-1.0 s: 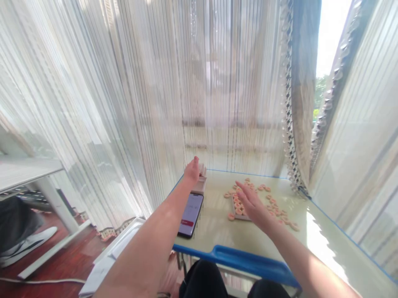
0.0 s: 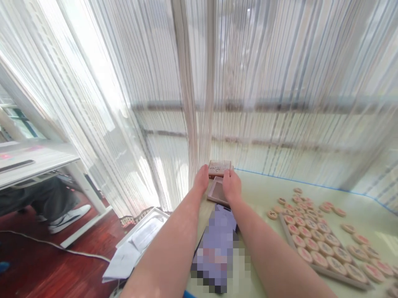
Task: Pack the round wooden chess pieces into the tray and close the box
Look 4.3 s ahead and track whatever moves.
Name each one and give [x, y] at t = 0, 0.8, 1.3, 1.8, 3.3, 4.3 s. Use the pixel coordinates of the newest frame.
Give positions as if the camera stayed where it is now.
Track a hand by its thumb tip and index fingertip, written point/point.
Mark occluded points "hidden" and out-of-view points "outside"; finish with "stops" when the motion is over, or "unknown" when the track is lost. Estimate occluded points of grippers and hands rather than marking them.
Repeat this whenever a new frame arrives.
printed chess box lid: [220, 168] [220, 165] [217, 160] [271, 178] [362, 240] [340, 242]
left hand: [205, 164]/[209, 166] [210, 170]/[208, 167] [206, 168]/[203, 157] [235, 150]/[242, 149] [325, 252]/[309, 224] [315, 253]/[300, 235]
right hand: [227, 170]/[225, 168] [229, 172]/[227, 170] [226, 168]/[227, 162] [289, 157]/[281, 149] [364, 249]/[350, 220] [341, 247]/[329, 226]

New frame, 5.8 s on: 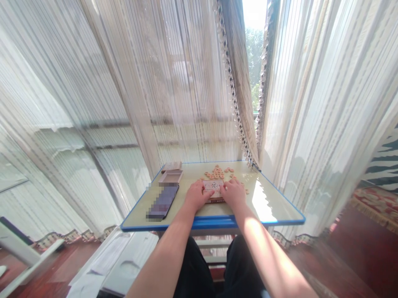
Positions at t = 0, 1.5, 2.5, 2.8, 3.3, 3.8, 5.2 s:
printed chess box lid: [214, 190] [213, 187] [213, 183] [213, 183] [212, 182] [214, 181] [231, 158]
left hand: [212, 191]/[206, 188] [207, 185]/[202, 175] [206, 183]/[200, 174] [205, 183]/[200, 173] [203, 181]/[200, 172] [205, 176]/[204, 172] [225, 157]/[222, 156]
right hand: [222, 185]/[224, 188] [219, 185]/[221, 183] [221, 182]/[225, 172] [222, 182]/[226, 171] [219, 182]/[219, 177] [222, 182]/[220, 179] [240, 160]/[237, 160]

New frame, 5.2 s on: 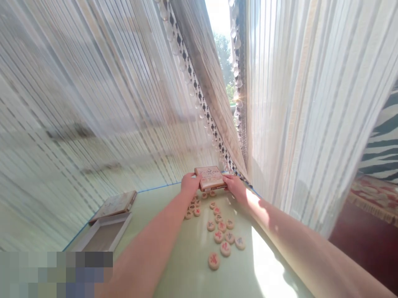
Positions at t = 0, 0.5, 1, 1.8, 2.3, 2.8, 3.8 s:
printed chess box lid: [210, 177] [220, 178] [222, 180] [220, 178] stops
left hand: [202, 176]/[197, 174] [213, 178]/[207, 173] [214, 177]/[212, 176] [213, 181]/[213, 179] [208, 181]/[208, 180] [208, 181]/[208, 178] [211, 181]/[212, 179]

